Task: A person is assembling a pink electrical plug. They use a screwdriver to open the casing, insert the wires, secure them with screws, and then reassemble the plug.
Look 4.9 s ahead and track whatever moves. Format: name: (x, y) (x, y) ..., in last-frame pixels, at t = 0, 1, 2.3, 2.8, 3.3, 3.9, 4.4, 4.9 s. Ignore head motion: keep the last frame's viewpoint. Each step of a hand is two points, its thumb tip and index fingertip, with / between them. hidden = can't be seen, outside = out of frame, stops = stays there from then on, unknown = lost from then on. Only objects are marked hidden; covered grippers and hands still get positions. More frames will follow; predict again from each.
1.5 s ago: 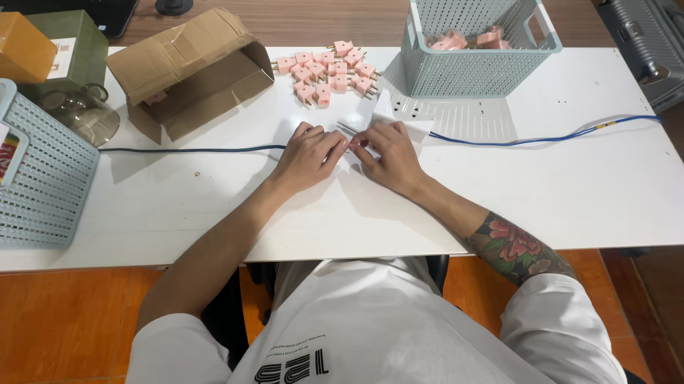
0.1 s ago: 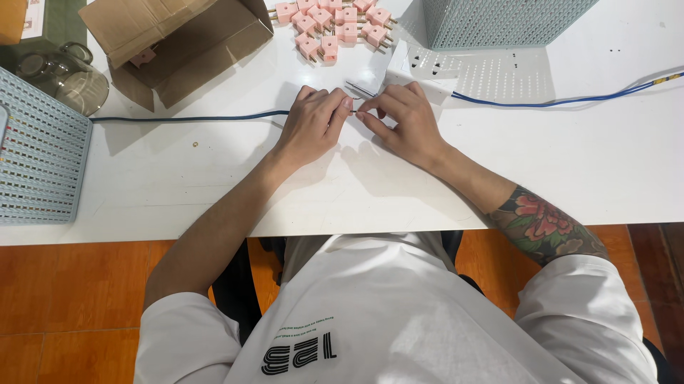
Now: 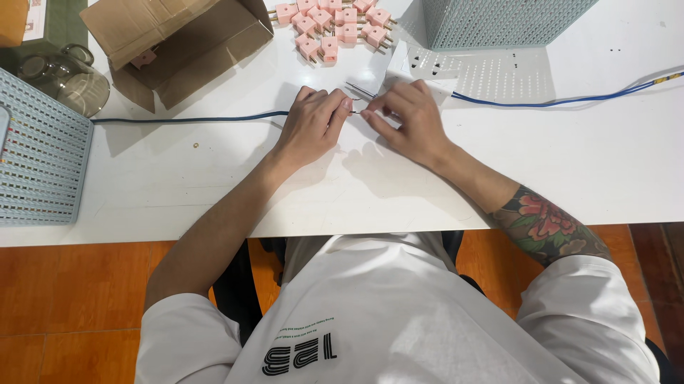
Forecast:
pink two-pin plug body: (329, 48) (329, 48) (337, 68) (363, 117) (364, 129) stops
clear-handled screwdriver: (364, 93) (370, 99) (385, 95) (426, 71) (405, 96) (384, 104) (381, 108) (375, 119)
left hand: (352, 101)/(347, 114) (333, 94)/(330, 105) (336, 80)/(339, 49) (362, 128)/(373, 94) (366, 140)/(356, 119) (369, 142)/(355, 123) (370, 143)/(358, 121) (365, 141)/(361, 116)
right hand: (362, 113)/(370, 109) (377, 100)/(375, 96) (396, 108)/(391, 92) (424, 76)/(425, 59) (405, 100)/(419, 60) (386, 106)/(396, 65) (382, 112)/(386, 78) (374, 122)/(373, 91)

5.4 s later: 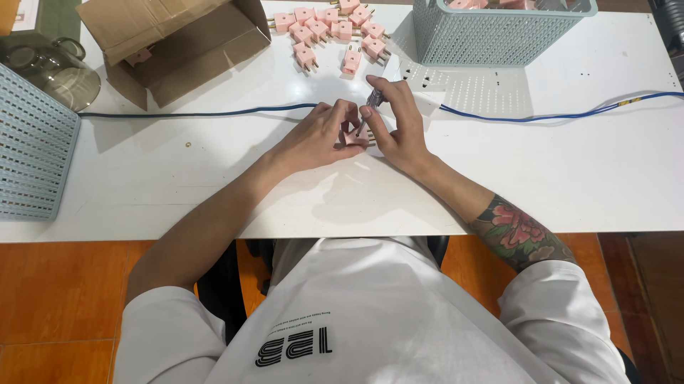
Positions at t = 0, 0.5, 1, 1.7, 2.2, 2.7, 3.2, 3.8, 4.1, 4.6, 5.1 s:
right hand: (367, 108)/(372, 75) (367, 111)/(368, 80) (357, 115)/(358, 89) (363, 112)/(365, 90) (365, 111)/(368, 90) (375, 113)/(365, 98) (375, 103)/(370, 77) (366, 107)/(370, 84) (368, 108)/(367, 83) (376, 118)/(375, 93) (371, 112)/(373, 90)

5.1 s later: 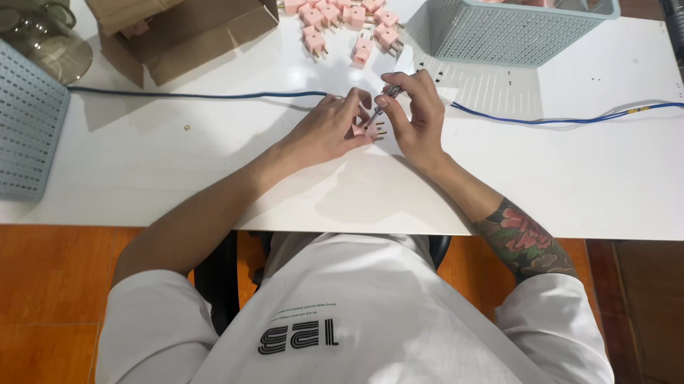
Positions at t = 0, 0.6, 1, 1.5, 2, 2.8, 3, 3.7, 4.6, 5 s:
left hand: (370, 138)/(370, 104) (372, 138)/(362, 110) (375, 140)/(373, 108) (364, 151)/(369, 97) (363, 139)/(359, 122) (369, 146)/(364, 125) (369, 146)/(364, 126) (373, 147)/(363, 135) (370, 147)/(363, 119) (362, 145)/(365, 101)
right hand: (384, 97)/(387, 74) (395, 96)/(391, 61) (387, 101)/(390, 71) (400, 100)/(405, 64) (402, 103)/(407, 74) (398, 110)/(399, 82) (397, 109)/(398, 80) (379, 108)/(380, 79) (386, 101)/(380, 74) (380, 104)/(383, 71)

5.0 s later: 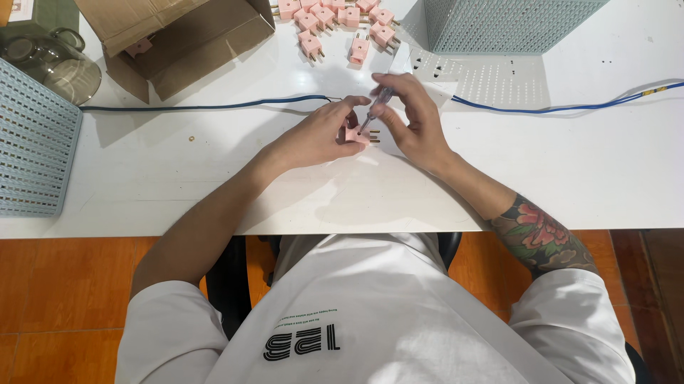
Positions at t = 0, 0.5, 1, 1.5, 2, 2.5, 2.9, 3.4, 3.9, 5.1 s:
clear-handled screwdriver: (376, 108) (392, 100) (397, 95) (392, 81) (395, 103) (388, 110) (385, 112) (385, 114) (384, 112) (377, 101)
left hand: (361, 148)/(363, 103) (353, 147)/(361, 104) (363, 149)/(365, 103) (366, 145)/(367, 110) (365, 139)/(369, 124) (367, 141)/(369, 121) (367, 142)/(368, 123) (370, 142)/(371, 124) (370, 141)/(371, 124) (369, 145)/(362, 130)
right hand: (376, 106)/(376, 73) (372, 143)/(373, 116) (371, 139)/(374, 116) (399, 94)/(384, 67) (402, 101)/(397, 81) (392, 110)/(382, 88) (394, 113)/(386, 92) (396, 115)/(386, 95) (393, 116)/(386, 86) (384, 104)/(381, 69)

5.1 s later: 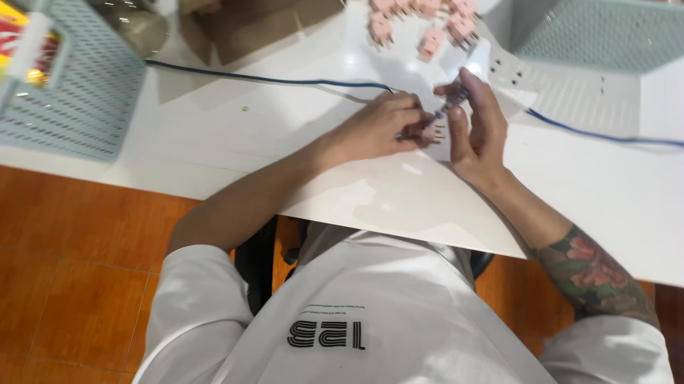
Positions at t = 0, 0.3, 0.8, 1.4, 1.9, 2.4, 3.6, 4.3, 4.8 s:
pink two-pin plug body: (426, 133) (423, 133) (423, 131) (423, 129) (429, 117) (434, 126) (395, 45) (409, 85) (406, 88)
pink plug cover half: hidden hidden hidden hidden (419, 130) (420, 134) (415, 127) (438, 119) (440, 120)
clear-handled screwdriver: (450, 103) (448, 106) (455, 110) (454, 104) (468, 97) (467, 97) (455, 100) (473, 92) (448, 112)
left hand: (423, 147)/(419, 129) (423, 143)/(423, 131) (428, 142)/(427, 127) (420, 143)/(433, 102) (420, 141)/(432, 96) (434, 117)/(441, 114) (388, 44)/(396, 23) (404, 84)/(419, 70) (403, 85)/(418, 74)
right hand: (457, 108)/(465, 69) (462, 108)/(463, 73) (467, 109)/(465, 74) (426, 143)/(427, 120) (433, 132)/(436, 113) (447, 116)/(446, 130) (416, 138)/(428, 104) (439, 125)/(441, 109) (422, 129)/(415, 113)

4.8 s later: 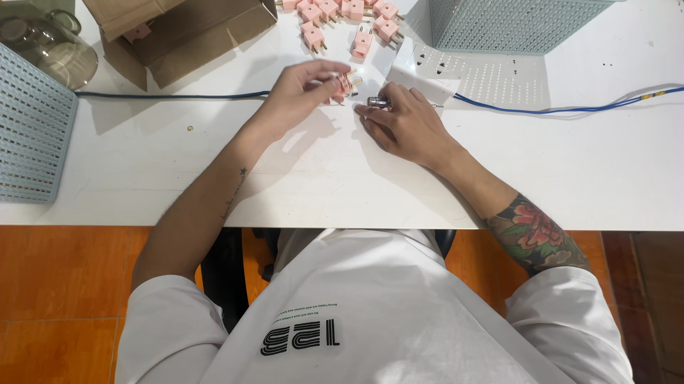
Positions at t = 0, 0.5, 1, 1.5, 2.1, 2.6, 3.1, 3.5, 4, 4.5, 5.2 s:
pink two-pin plug body: (342, 85) (361, 128) stops
clear-handled screwdriver: (385, 102) (419, 64) (406, 87) (391, 101) (386, 101) (376, 97) (376, 102) (377, 97) (375, 104) stops
left hand: (338, 83)/(351, 71) (358, 130)/(364, 122) (364, 137)/(361, 126) (367, 137)/(360, 128) (367, 137)/(361, 127) (365, 136)/(364, 125) (364, 136)/(362, 121) (363, 133)/(355, 130) (365, 136)/(361, 121) stops
right hand: (364, 121)/(356, 108) (420, 86)/(403, 86) (408, 88)/(413, 61) (393, 105)/(392, 70) (393, 107)/(395, 58) (377, 90)/(367, 71) (374, 97)/(372, 82) (385, 91)/(378, 65) (376, 103)/(374, 75) (380, 102)/(379, 67) (376, 105)/(378, 65)

